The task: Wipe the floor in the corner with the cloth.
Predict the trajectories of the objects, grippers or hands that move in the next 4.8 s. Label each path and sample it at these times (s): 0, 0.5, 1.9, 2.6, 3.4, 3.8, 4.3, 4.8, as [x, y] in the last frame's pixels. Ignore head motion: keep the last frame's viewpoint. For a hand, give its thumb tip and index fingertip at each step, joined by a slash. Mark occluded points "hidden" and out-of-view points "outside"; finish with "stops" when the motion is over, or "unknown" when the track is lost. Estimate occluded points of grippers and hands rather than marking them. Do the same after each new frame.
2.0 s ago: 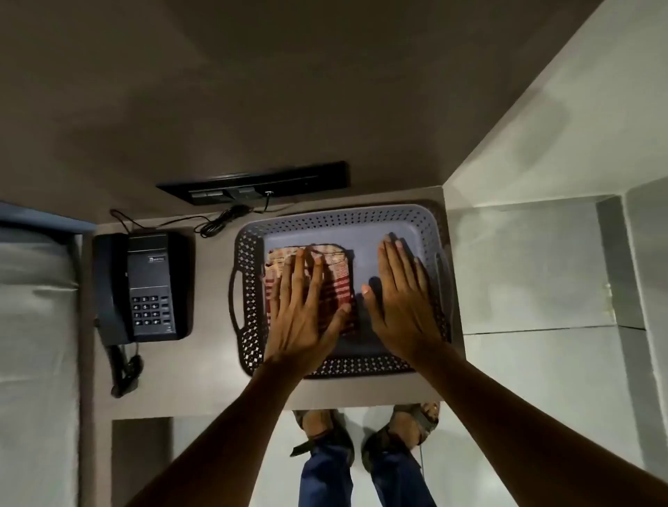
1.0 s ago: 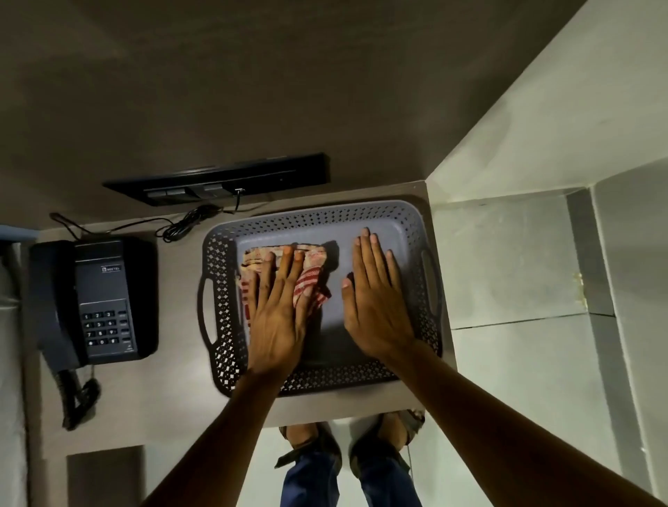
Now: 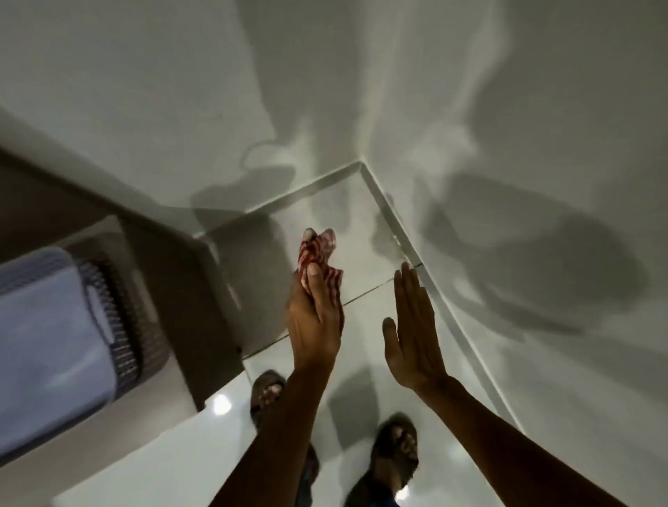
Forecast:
red and white checked cloth: [318, 267] [380, 248] [392, 263] [391, 266] [378, 247] [383, 256] [382, 251] [375, 243]
left hand: [314, 267]/[316, 249] [378, 246]/[375, 238] [398, 274]/[406, 261] [406, 274]/[406, 264] [395, 246]/[390, 241] [399, 256]/[397, 249] [398, 251]/[396, 245] [392, 240]/[389, 232]
right hand: [392, 312]/[403, 272] [398, 310]/[410, 284] [391, 313]/[414, 294] stops

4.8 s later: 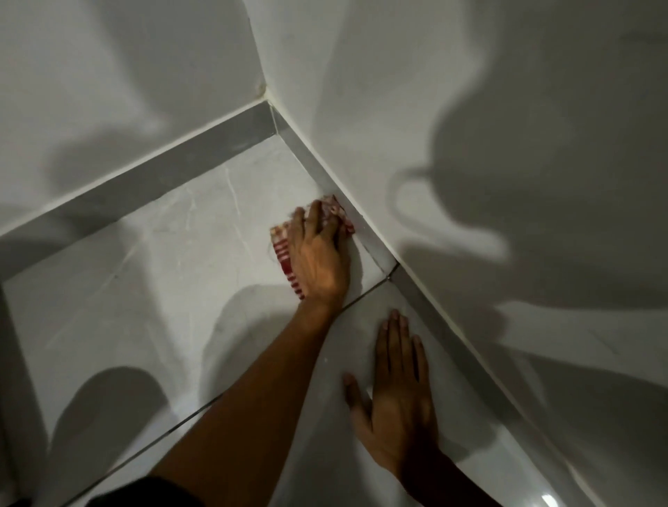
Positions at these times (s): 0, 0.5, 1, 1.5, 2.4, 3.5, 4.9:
red and white checked cloth: [309, 238] [305, 240] [317, 244] [324, 254] [314, 241] [320, 251] [330, 267]
left hand: [339, 229]/[334, 218] [329, 245]/[327, 216] [336, 257]/[339, 228] [341, 269]/[351, 245] [341, 247]/[335, 220] [338, 258]/[341, 232] [349, 276]/[355, 253]

